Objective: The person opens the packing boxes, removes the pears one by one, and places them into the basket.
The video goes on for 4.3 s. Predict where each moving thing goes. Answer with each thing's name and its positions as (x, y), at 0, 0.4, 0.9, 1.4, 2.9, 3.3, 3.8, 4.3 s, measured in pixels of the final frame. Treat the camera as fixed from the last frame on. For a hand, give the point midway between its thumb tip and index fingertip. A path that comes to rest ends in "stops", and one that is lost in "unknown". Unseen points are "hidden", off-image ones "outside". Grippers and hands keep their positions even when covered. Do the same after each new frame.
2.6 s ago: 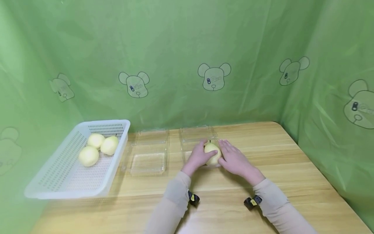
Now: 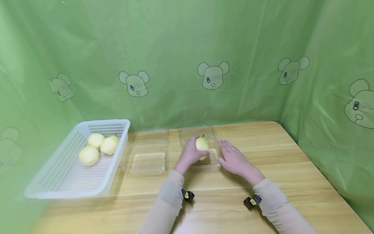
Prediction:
yellow pear: (201, 147) (199, 143) (193, 138) (182, 133) (160, 129) (152, 128) (146, 125) (135, 124)
left hand: (213, 144) (211, 140) (205, 135) (194, 130) (172, 126) (166, 125) (158, 122) (148, 121)

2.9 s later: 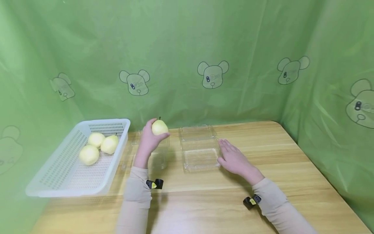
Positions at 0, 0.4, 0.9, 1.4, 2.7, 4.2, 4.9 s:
yellow pear: (160, 129) (152, 127) (146, 124) (135, 123) (105, 121) (102, 140) (103, 147)
left hand: (172, 126) (165, 124) (158, 122) (147, 120) (119, 118) (115, 136) (118, 142)

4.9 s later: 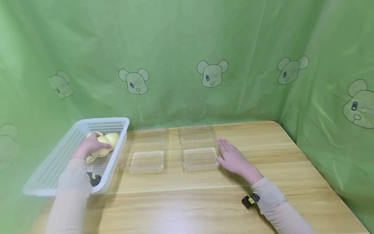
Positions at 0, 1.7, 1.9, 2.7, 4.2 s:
yellow pear: (102, 146) hidden hidden (105, 154) (105, 154)

